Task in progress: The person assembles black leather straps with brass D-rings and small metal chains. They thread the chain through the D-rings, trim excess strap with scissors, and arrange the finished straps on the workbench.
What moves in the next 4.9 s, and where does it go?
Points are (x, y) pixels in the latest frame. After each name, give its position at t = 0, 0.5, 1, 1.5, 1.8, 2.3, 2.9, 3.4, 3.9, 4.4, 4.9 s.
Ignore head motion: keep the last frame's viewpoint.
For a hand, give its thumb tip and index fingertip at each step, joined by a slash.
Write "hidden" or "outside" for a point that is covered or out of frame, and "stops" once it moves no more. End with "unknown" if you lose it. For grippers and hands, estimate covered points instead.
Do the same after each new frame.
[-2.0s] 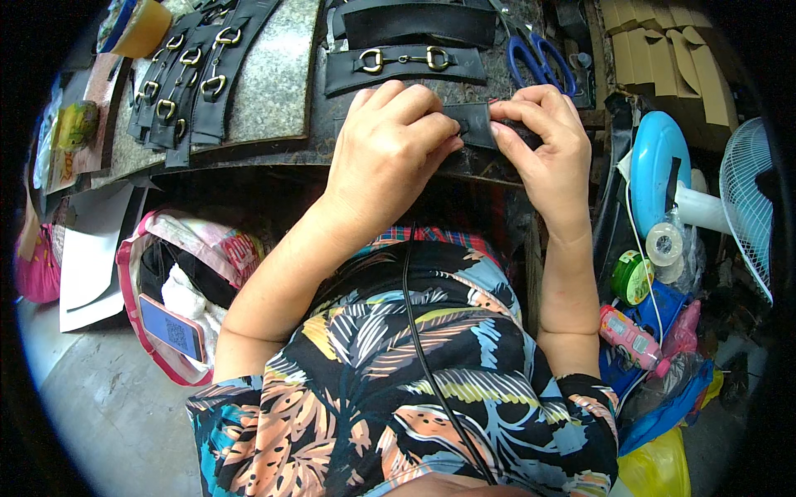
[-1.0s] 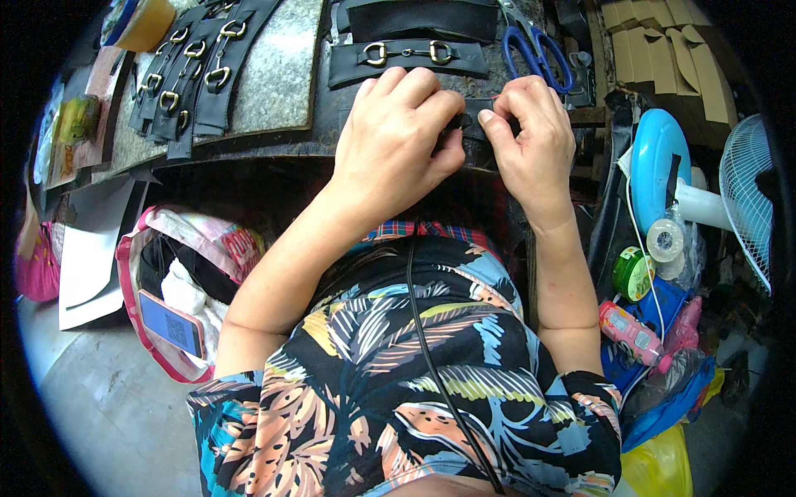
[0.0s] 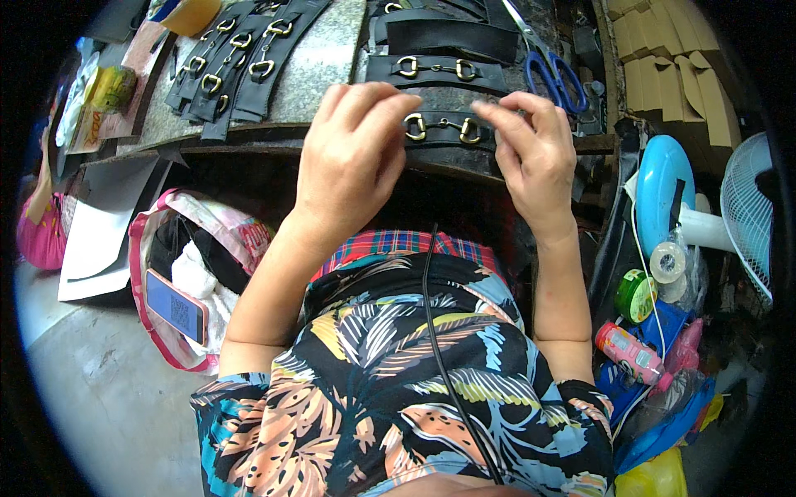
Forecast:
black leather strap with brass horsebit: (443, 125) (441, 127) (444, 127) (443, 126) (444, 127) (445, 128) (453, 126) (453, 99) (461, 115) (330, 48) (336, 42)
black leather strap with brass horsebit: (437, 70) (437, 70) (437, 70) (437, 70) (437, 70) (437, 70) (437, 70) (437, 70) (459, 97) (317, 42) (315, 46)
left hand: (393, 138)/(412, 107) (417, 143)/(423, 123) (418, 90)/(440, 67) (397, 139)/(425, 121) (383, 151)/(415, 114) (391, 157)/(395, 134) (405, 138)/(415, 111) (421, 106)/(424, 68) (436, 128)/(437, 89) (330, 87)/(331, 51) (355, 82)/(353, 57)
right hand: (494, 134)/(491, 112) (471, 143)/(472, 119) (469, 145)/(480, 108) (470, 142)/(479, 114) (474, 142)/(478, 120) (492, 141)/(494, 125) (514, 128)/(511, 115) (496, 102)/(499, 63) (500, 125)/(505, 95) (360, 16)/outside (494, 9)/outside

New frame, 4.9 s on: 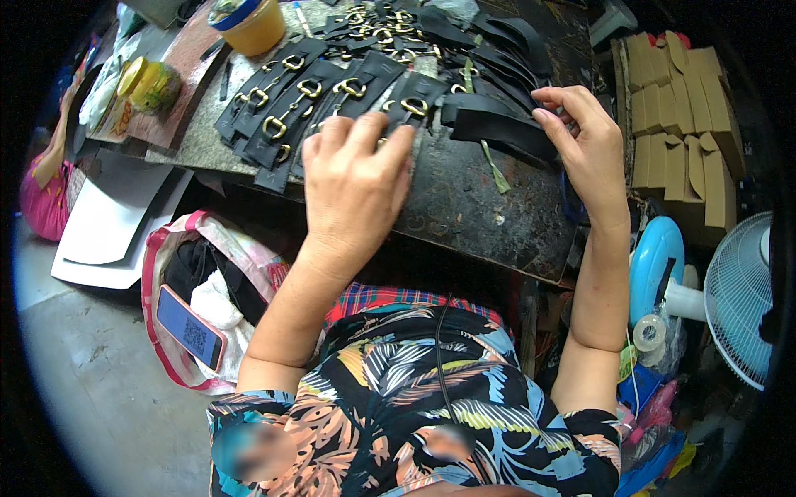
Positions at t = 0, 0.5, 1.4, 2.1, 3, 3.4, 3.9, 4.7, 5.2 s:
plain wide black leather strip: (504, 132) (497, 148) (491, 195) stops
plain wide black leather strip: (485, 106) (495, 112) (497, 158) (510, 161) stops
brass horsebit chain with leather tabs: hidden hidden hidden (502, 11) (519, 146) (519, 146) (519, 146) (513, 144) (554, 130)
brass horsebit chain with leather tabs: hidden hidden hidden hidden (494, 75) (557, 77) (524, 151) (508, 128) (505, 96)
left hand: (403, 160)/(407, 137) (455, 158)/(474, 124) (473, 188)/(482, 153) (478, 185)/(487, 153) (479, 182)/(485, 153) (479, 182)/(484, 146) (508, 179)/(517, 126) (503, 120)/(512, 112) (517, 103)/(522, 91)
right hand: (536, 112)/(537, 94) (530, 161)/(533, 152) (512, 167)/(520, 152) (501, 5)/(494, 1) (509, 79)/(511, 69) (584, 90)/(589, 86) (566, 150)/(560, 140) (523, 165)/(538, 150) (556, 139)/(557, 122)

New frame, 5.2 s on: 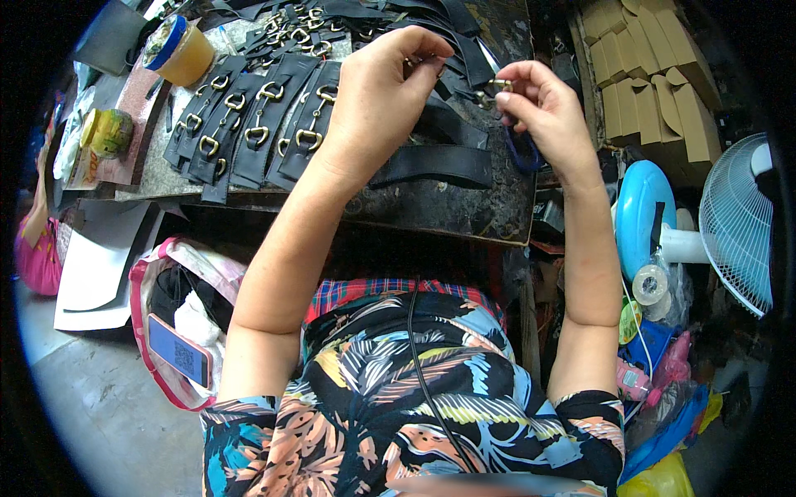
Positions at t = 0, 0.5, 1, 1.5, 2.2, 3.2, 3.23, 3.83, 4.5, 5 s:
brass horsebit chain with leather tabs: (495, 87) (511, 92) (465, 118) (442, 174) (441, 193) (442, 198) (442, 194) (437, 174) (446, 180) (445, 180)
brass horsebit chain with leather tabs: (423, 60) (417, 67) (412, 75) (406, 84) stops
blue-handled scissors: (507, 109) (507, 109) (507, 109) (507, 109) (507, 109) (507, 109) (507, 109) (507, 109) (510, 108) (545, 153)
left hand: (437, 64)/(442, 51) (473, 105)/(473, 68) (444, 128)/(452, 93) (400, 185)/(414, 154) (381, 208)/(383, 192) (375, 213)/(373, 195) (376, 212)/(374, 194) (428, 174)/(424, 179) (423, 162)/(432, 161) (430, 161)/(432, 161)
right hand: (494, 93)/(493, 76) (528, 90)/(512, 66) (508, 124)/(496, 103) (505, 165)/(489, 153) (497, 199)/(498, 185) (508, 193)/(506, 181) (504, 193)/(503, 178) (444, 179)/(447, 169) (512, 134)/(523, 127) (551, 190)/(548, 166)

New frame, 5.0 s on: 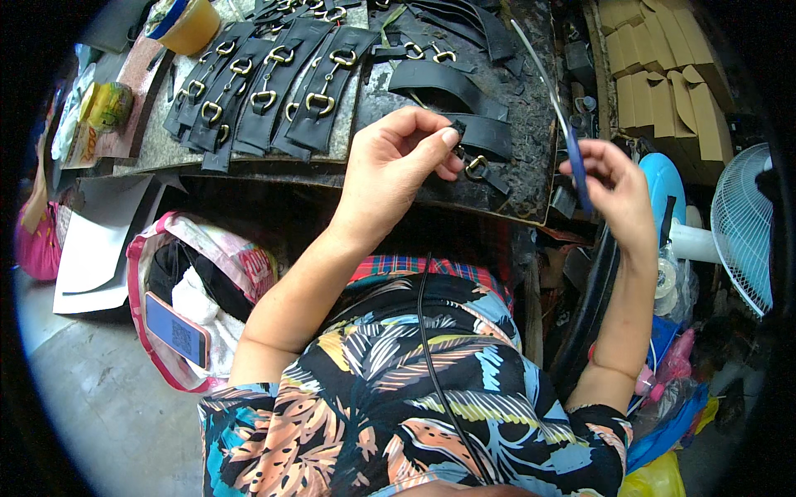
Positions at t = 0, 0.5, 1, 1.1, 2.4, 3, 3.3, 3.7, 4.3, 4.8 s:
brass horsebit chain with leather tabs: (465, 154) (467, 155) (465, 156) (462, 157) (498, 159) (495, 152) (492, 153) (462, 123) (459, 105) (468, 111)
blue-handled scissors: (568, 134) (537, 211) (543, 213) (577, 156) (539, 106) (539, 106) (539, 106) (536, 113) (564, 187) (534, 210)
left hand: (453, 132)/(454, 132) (463, 137)/(460, 140) (456, 146)/(453, 141) (447, 152)/(434, 135) (482, 172)/(487, 148) (461, 165)/(473, 167) (479, 156)/(471, 163) (460, 128)/(461, 135) (454, 110)/(460, 111) (468, 124)/(468, 131)
right hand: (572, 173)/(569, 149) (531, 260)/(555, 219) (542, 234)/(553, 226) (564, 179)/(575, 181) (508, 168)/(510, 151) (501, 154)/(496, 146) (497, 151)/(489, 150) (545, 129)/(555, 119) (550, 223)/(565, 194) (523, 255)/(549, 218)

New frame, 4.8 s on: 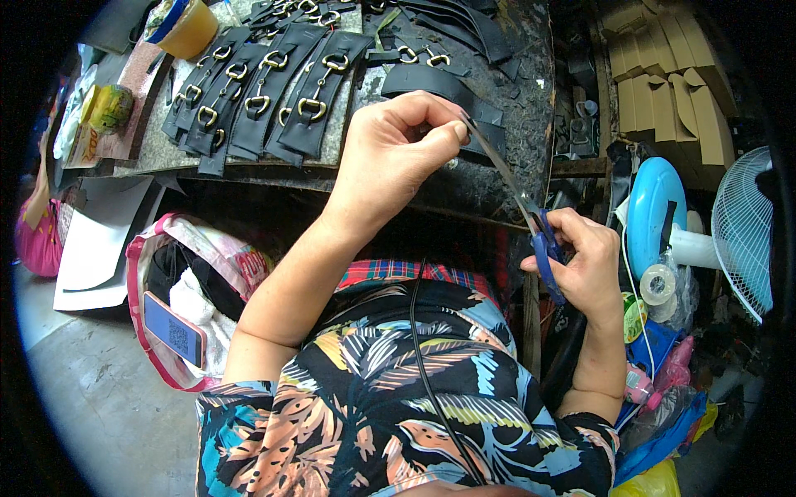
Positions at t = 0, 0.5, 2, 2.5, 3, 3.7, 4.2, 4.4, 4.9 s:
plain wide black leather strip: (474, 140) (474, 140) (474, 140) (474, 140) (474, 140) (444, 135) (446, 148) stops
brass horsebit chain with leather tabs: (463, 117) (465, 123) (476, 195) (461, 174) (460, 176) (445, 140) (449, 154) stops
brass horsebit chain with leather tabs: (423, 56) (423, 56) (423, 56) (423, 56) (423, 56) (423, 56) (423, 56) (423, 56) (459, 53)
blue-handled scissors: (530, 216) (530, 223) (532, 96) stops
left hand: (463, 130)/(463, 136) (464, 138)/(464, 139) (463, 177)/(466, 155) (433, 187)/(454, 156) (404, 188)/(419, 167) (399, 146)/(402, 130) (391, 131)/(388, 118) (389, 89)/(388, 77) (442, 62)/(444, 28)
right hand: (518, 262)/(546, 225) (516, 271)/(541, 238) (460, 212)/(473, 185) (498, 171)/(500, 173) (511, 172)/(523, 176) (483, 159)/(489, 133) (492, 123)/(501, 105) (483, 91)/(486, 75) (505, 50)/(494, 43)

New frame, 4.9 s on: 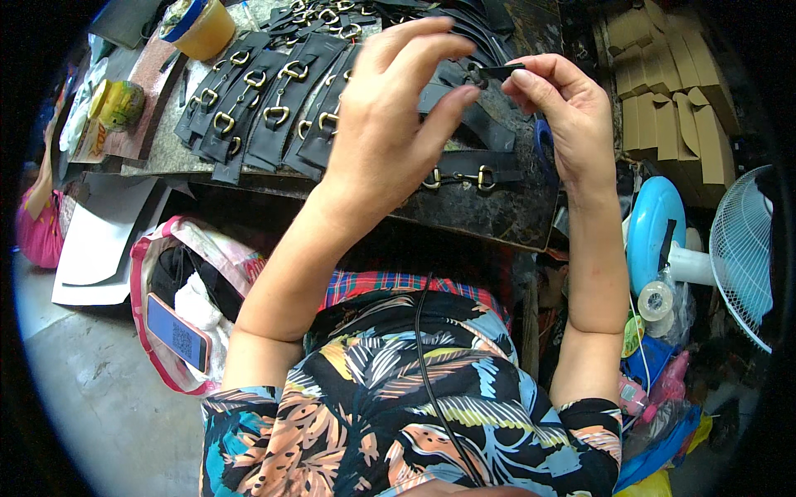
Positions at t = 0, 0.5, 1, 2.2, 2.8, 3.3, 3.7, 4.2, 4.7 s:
brass horsebit chain with leather tabs: (474, 75) (499, 90) (500, 110) (497, 137) (490, 119) (489, 123) (493, 133) (466, 86) (469, 87)
blue-handled scissors: (542, 134) (542, 134) (542, 134) (542, 134) (542, 121) (580, 99) (542, 77) (552, 148) (552, 190)
left hand: (459, 85)/(463, 51) (484, 90)/(491, 85) (491, 110)/(484, 109) (491, 143)/(487, 137) (488, 123)/(490, 128) (490, 126)/(484, 128) (484, 139)/(475, 142) (464, 92)/(468, 97) (466, 89)/(469, 94)
right hand: (519, 74)/(508, 67) (519, 94)/(504, 88) (507, 103)/(495, 101) (500, 144)/(505, 140) (550, 145)/(567, 128) (530, 158)/(543, 116) (491, 136)/(506, 90) (527, 190)/(549, 161) (532, 235)/(560, 209)

